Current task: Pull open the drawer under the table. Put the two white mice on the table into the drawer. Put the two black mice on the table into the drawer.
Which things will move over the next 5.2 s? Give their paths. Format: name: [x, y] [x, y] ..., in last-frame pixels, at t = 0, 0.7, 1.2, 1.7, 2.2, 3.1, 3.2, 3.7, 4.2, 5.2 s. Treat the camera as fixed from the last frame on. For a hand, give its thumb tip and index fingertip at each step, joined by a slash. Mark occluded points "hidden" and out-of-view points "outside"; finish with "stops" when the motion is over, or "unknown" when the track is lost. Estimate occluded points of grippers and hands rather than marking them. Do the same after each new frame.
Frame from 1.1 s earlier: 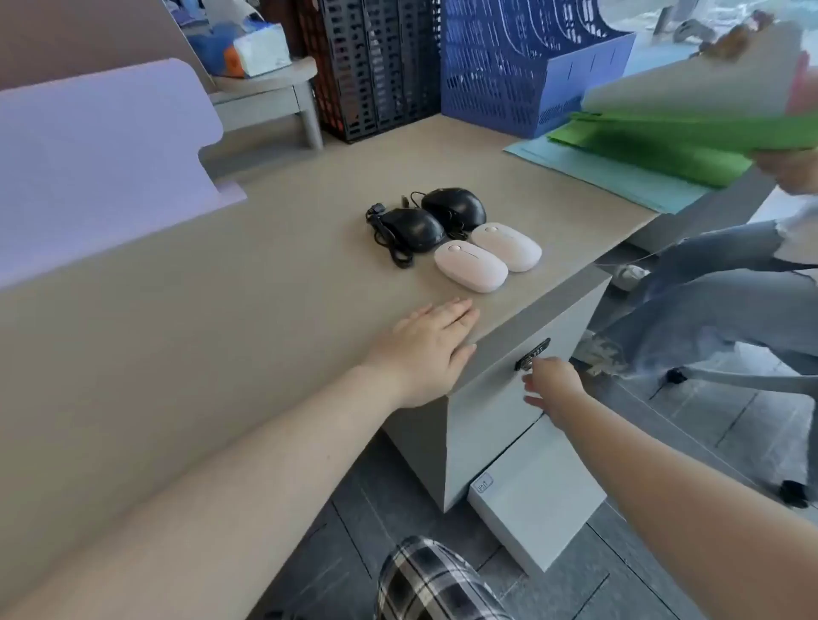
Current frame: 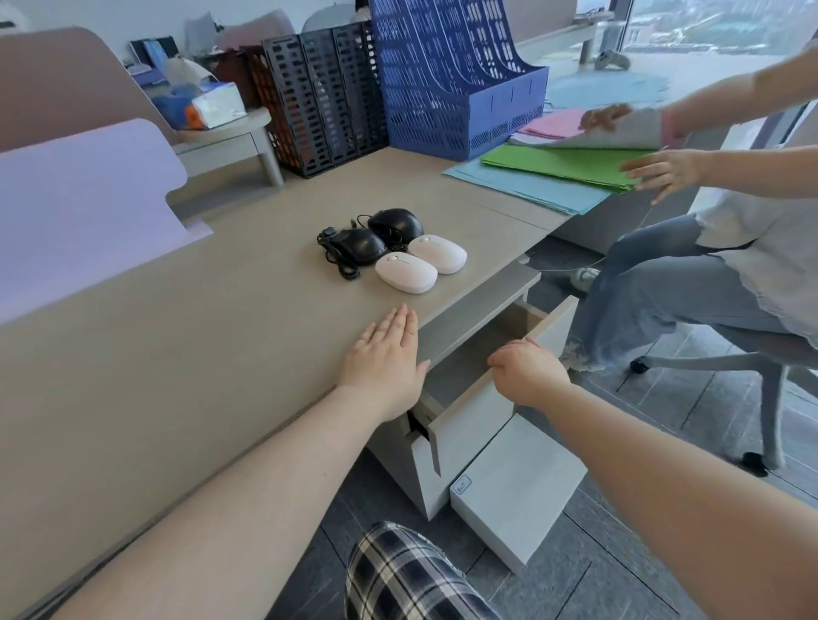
light wooden drawer: [492, 377] [552, 439] [555, 428] stops
white wireless mouse: [405, 272] [405, 272] [405, 272] [410, 272] [453, 288] hidden hidden hidden [474, 392] [474, 392]
white wireless mouse: [437, 253] [437, 253] [437, 253] [433, 250] [498, 267] [504, 363] [502, 370] stops
left hand: [426, 353]/[408, 303] [440, 369]/[433, 320] [437, 312]/[412, 274] [444, 284]/[381, 248] [484, 305]/[421, 249] [509, 403]/[464, 347] [504, 406]/[463, 350] [507, 394]/[465, 349] [466, 280]/[462, 269] [385, 257]/[364, 228]
right hand: [505, 364]/[487, 368] [605, 441]/[606, 454] [523, 325]/[522, 334] [426, 256]/[445, 226] [492, 284]/[505, 258] [501, 376]/[512, 346] [498, 383]/[510, 353] [502, 373]/[509, 352] [493, 284]/[510, 313] [386, 230]/[402, 211]

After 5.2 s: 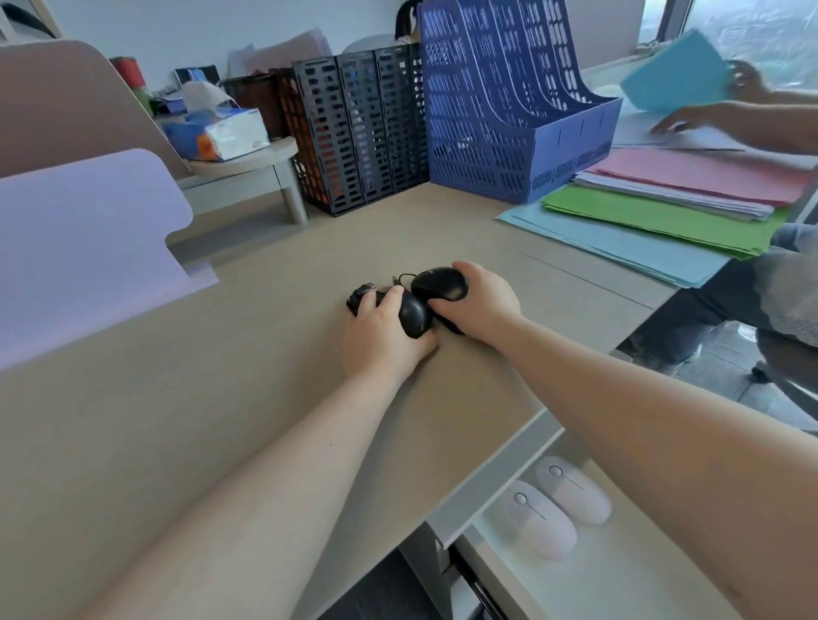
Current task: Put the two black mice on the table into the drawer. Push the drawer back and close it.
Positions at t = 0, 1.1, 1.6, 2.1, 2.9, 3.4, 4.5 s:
light wooden drawer: [601, 556] [601, 556] [601, 556] [601, 556] [601, 556] [622, 556] [531, 458]
black wired mouse: [403, 311] [674, 539] [670, 597] outside outside outside hidden
black wired mouse: [440, 285] [737, 507] [702, 557] [668, 567] [686, 585] [689, 596] hidden
left hand: [429, 333]/[403, 291] [750, 615]/[673, 494] outside/[674, 598] outside/[650, 619] outside/[637, 572] [645, 461]/[602, 396] [497, 356]/[458, 321]
right hand: [432, 298]/[453, 271] [738, 539]/[736, 487] [704, 589]/[702, 555] [676, 600]/[673, 538] [690, 562]/[689, 554] outside [593, 478]/[575, 455]

